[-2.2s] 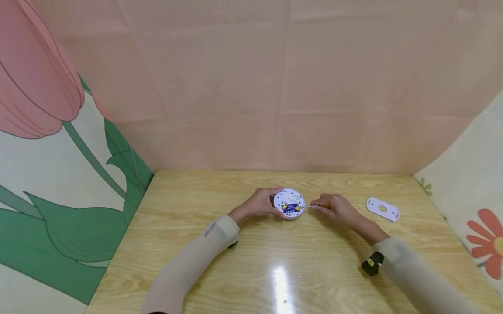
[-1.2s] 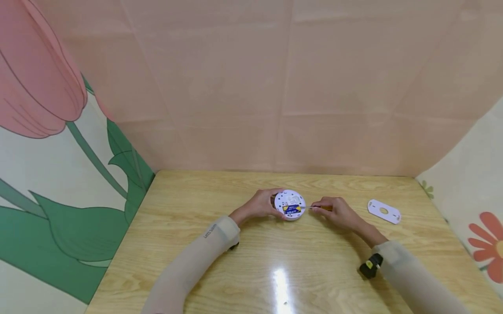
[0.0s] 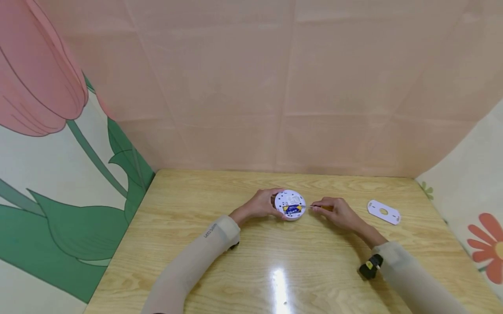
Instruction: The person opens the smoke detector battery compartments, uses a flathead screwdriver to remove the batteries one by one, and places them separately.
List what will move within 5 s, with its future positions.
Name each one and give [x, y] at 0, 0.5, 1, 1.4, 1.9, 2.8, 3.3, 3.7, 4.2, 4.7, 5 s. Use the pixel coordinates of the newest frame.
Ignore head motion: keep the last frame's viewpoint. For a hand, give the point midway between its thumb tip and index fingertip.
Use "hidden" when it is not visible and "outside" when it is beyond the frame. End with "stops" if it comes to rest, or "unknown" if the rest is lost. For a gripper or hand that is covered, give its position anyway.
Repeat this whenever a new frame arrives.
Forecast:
yellow-handled screwdriver: [319, 207] [319, 206] [322, 204] [327, 201] [330, 198] [334, 197] [332, 197] [329, 196] [327, 194] [325, 193] [322, 193]
blue and yellow battery: [291, 211] [291, 210] [291, 208] [291, 207] [292, 207] [295, 205] [295, 203] [295, 201] [295, 200] stops
right hand: [322, 209] [323, 208] [326, 205] [331, 203] [335, 199] [338, 198] [337, 198] [334, 199] [333, 198] [330, 195] [328, 196]

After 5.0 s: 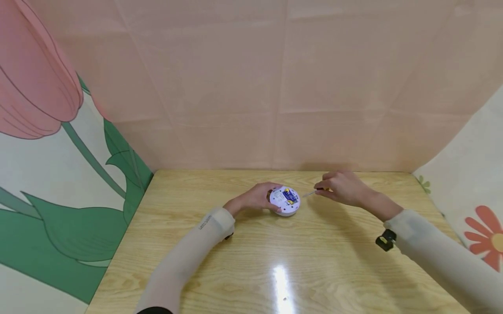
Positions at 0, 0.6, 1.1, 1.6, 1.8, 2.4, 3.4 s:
yellow-handled screwdriver: [320, 190] [316, 193] [312, 191] [309, 190] [308, 190] [306, 188] [301, 188]
right hand: [326, 193] [322, 195] [320, 194] [318, 194] [319, 194] [317, 192] [314, 190]

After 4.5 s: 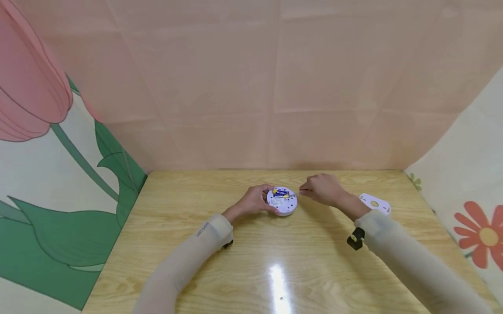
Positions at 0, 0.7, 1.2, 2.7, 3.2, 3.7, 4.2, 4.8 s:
yellow-handled screwdriver: [303, 191] [306, 195] [308, 197] [313, 192] [314, 188] [317, 183] stops
right hand: [311, 194] [311, 197] [310, 198] [316, 193] [318, 190] [320, 184] [322, 181] [323, 180]

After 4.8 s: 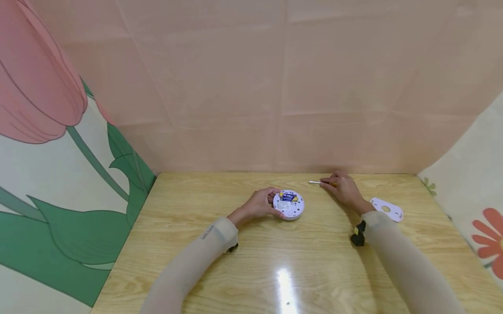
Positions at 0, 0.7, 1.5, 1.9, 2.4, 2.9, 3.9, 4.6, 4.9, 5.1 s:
right hand: [331, 183] [332, 184] [333, 181] [330, 181] [321, 184] [310, 191] [300, 200] stops

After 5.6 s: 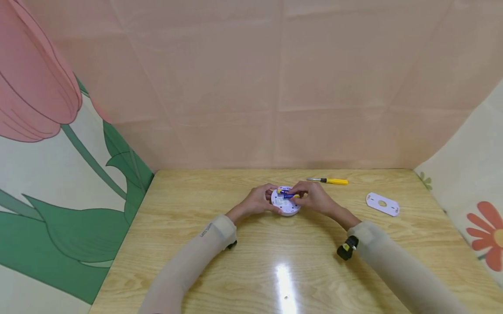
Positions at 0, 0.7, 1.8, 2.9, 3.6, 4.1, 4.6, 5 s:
blue and yellow battery: [291, 196] [294, 194] [308, 191] [325, 190] [331, 192] stops
right hand: [299, 198] [302, 196] [316, 192] [334, 192] [339, 192] stops

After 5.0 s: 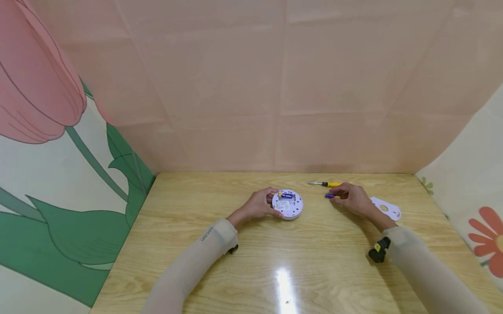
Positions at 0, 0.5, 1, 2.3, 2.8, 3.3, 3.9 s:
right hand: [340, 196] [339, 193] [330, 188] [311, 191] [304, 193] [297, 195] [293, 196]

